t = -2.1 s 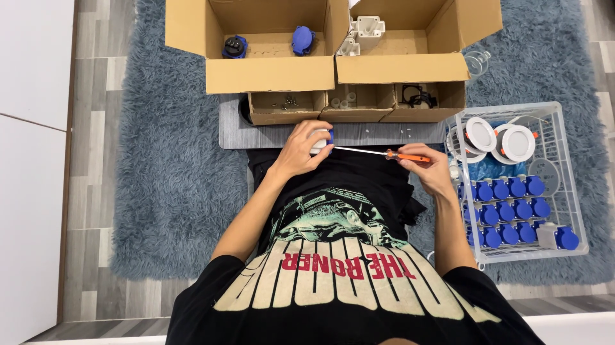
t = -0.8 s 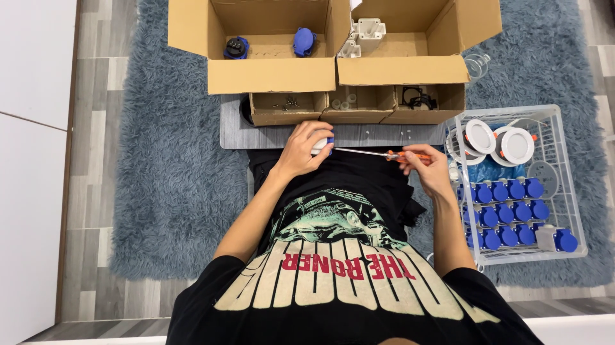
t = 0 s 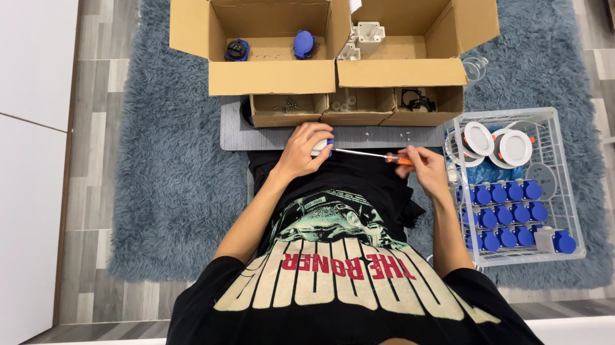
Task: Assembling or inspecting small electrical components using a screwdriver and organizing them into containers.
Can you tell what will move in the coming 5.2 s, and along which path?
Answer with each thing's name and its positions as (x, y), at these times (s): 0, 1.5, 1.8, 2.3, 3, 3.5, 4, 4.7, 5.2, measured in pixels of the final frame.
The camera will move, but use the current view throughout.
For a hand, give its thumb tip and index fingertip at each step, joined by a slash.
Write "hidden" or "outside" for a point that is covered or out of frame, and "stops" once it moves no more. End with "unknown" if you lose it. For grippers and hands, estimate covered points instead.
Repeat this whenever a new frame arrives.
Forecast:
right hand: (410, 147)/(400, 151) (411, 148)/(402, 146) (402, 161)/(408, 146) (402, 163)/(406, 148) (405, 159)/(404, 151) (405, 162)/(410, 152) (409, 155)/(409, 147) (410, 154)/(407, 149) (417, 154)/(414, 149)

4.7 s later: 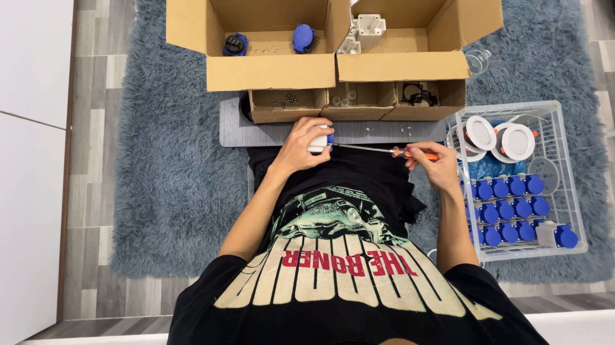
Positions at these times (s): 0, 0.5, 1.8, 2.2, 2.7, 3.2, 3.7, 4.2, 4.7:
left hand: (330, 148)/(333, 132) (333, 143)/(338, 135) (331, 149)/(326, 120) (329, 148)/(330, 121) (332, 152)/(332, 139) stops
right hand: (411, 148)/(409, 143) (418, 149)/(415, 144) (421, 149)/(418, 138) (428, 143)/(421, 136) (427, 145)/(420, 141) (424, 147)/(418, 142) (417, 142)/(403, 149) (411, 148)/(403, 143) (415, 143)/(404, 144)

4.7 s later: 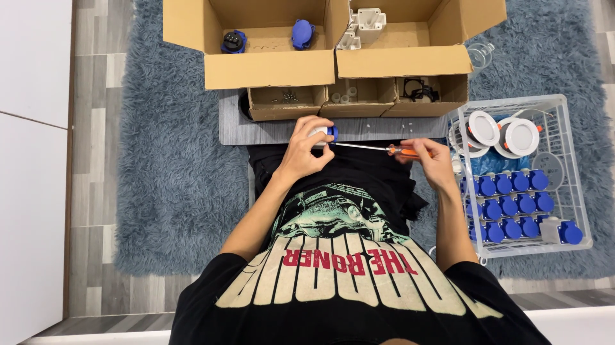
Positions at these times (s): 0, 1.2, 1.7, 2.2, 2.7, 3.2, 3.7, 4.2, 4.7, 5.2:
orange-handled screwdriver: (386, 149) (393, 149) (392, 148) (395, 149) (397, 146) (399, 144) (391, 140) (393, 144) stops
left hand: (328, 146)/(331, 140) (331, 142)/(334, 134) (335, 144)/(334, 139) (335, 142)/(336, 139) (318, 123)/(318, 124) (303, 117)/(298, 120) (331, 143)/(331, 115) (334, 151)/(332, 134) (333, 144)/(331, 139) (333, 143)/(332, 137)
right hand: (416, 139)/(405, 141) (413, 148)/(412, 143) (412, 148)/(411, 142) (416, 147)/(414, 143) (424, 144)/(419, 141) (429, 145)/(421, 139) (422, 148)/(418, 136) (427, 142)/(420, 136) (423, 144)/(416, 140) (420, 147)/(415, 141)

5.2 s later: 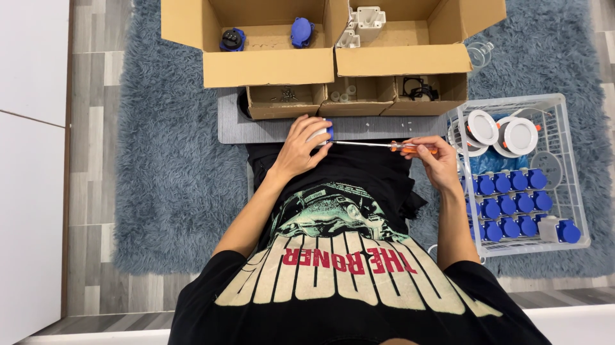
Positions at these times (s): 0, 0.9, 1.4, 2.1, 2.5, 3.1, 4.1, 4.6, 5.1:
orange-handled screwdriver: (389, 146) (388, 146) (387, 150) (386, 149) (384, 146) (386, 148) (389, 152) (347, 171) (337, 170)
left hand: (332, 142)/(331, 136) (332, 143)/(332, 135) (333, 143)/(334, 135) (332, 142)/(336, 136) (328, 143)/(335, 136) (328, 145)/(334, 137) (307, 124)/(313, 121) (281, 100)/(279, 100) (321, 153)/(335, 131)
right hand: (420, 145)/(415, 140) (419, 144)/(413, 139) (417, 146)/(406, 145) (414, 139)/(404, 137) (402, 153)/(404, 141) (413, 138)/(402, 140) (417, 143)/(408, 143) (371, 160)/(365, 159) (353, 177)/(349, 169)

